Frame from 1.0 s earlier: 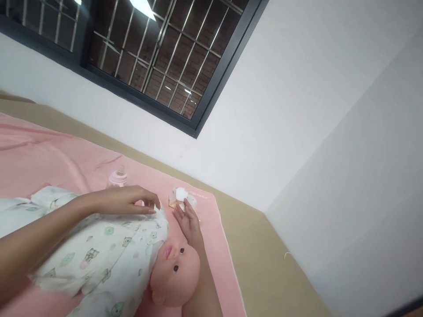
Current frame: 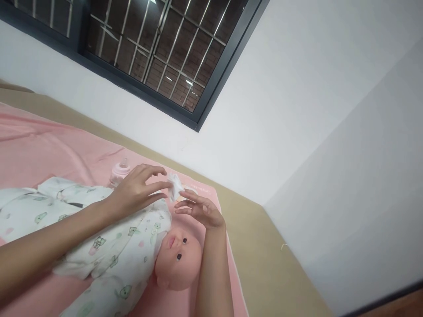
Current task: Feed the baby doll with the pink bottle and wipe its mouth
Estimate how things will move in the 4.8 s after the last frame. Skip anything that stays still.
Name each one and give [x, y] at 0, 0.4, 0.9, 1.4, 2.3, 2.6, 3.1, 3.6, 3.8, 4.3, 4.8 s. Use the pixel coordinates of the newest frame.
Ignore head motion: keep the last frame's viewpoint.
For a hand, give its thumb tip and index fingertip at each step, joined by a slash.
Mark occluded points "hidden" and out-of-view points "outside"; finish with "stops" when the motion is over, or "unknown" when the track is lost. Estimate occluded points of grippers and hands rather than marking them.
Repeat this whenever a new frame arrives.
white tissue: [175, 186] [170, 185] [157, 219] [158, 243] [162, 243] [163, 239] [166, 239] [166, 243] [166, 248] [168, 245] [160, 248]
left hand: [165, 190]/[170, 187] [163, 187]/[166, 191] [167, 210]/[170, 213] [164, 235]/[166, 240] [161, 234]/[160, 242] [162, 230]/[162, 239] [171, 226]/[170, 236] [172, 228]/[173, 238] [169, 235]/[171, 246] [172, 230]/[172, 241] [162, 244]/[168, 250]
right hand: [202, 209]/[182, 196] [204, 210]/[182, 193] [187, 207]/[179, 201] [186, 208]/[180, 203] stops

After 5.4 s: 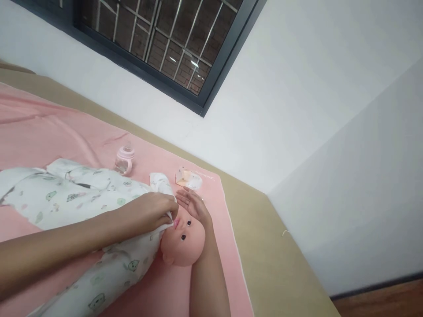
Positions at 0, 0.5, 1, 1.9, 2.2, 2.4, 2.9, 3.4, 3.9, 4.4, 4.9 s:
white tissue: [165, 224] [172, 219] [173, 217] [170, 219] [165, 225] [164, 229] [164, 226] [168, 219] [172, 217] [169, 227] [169, 208]
left hand: [162, 216]/[167, 224] [172, 211]/[175, 220] [177, 206]/[176, 216] [174, 210]/[176, 218] [167, 220]/[173, 226] [168, 224]/[172, 231] [164, 219]/[168, 228] [167, 210]/[169, 220] [175, 208]/[176, 217] [171, 217]/[174, 226] [175, 202]/[180, 202]

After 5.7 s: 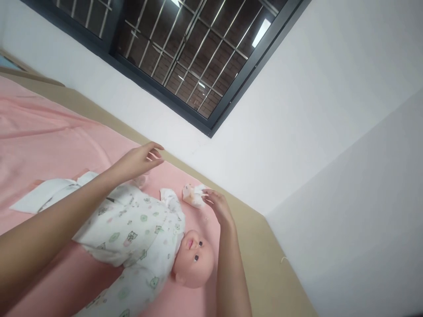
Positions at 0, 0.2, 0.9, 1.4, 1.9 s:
white tissue: [199, 195] [201, 182] [195, 201] stops
pink baby bottle: [140, 180] [140, 180] [140, 170] [142, 173] [146, 173]
clear bottle cap: [206, 217] [206, 217] [206, 217] [203, 217] [194, 185]
left hand: [166, 160]/[163, 152] [153, 157]/[152, 148] [145, 175]/[146, 156] [140, 180]/[147, 168] [144, 180]/[149, 169]
right hand: [208, 191]/[203, 192] [205, 186]/[203, 184] [209, 212]/[210, 207] [203, 217]/[208, 208] [190, 191]/[194, 177]

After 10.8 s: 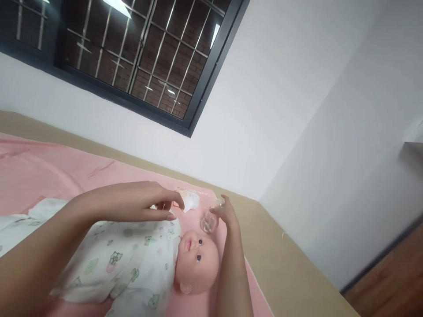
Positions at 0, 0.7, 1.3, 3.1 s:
pink baby bottle: [211, 220] [210, 207] [178, 193] [119, 185]
clear bottle cap: [220, 204] [222, 194] [189, 184] [206, 221]
left hand: [172, 213]/[182, 213] [176, 209]/[185, 202] [175, 206]/[184, 190] [114, 191]/[113, 168]
right hand: [211, 211]/[220, 196] [214, 201]/[222, 188] [172, 198]/[186, 172] [201, 218]/[210, 211]

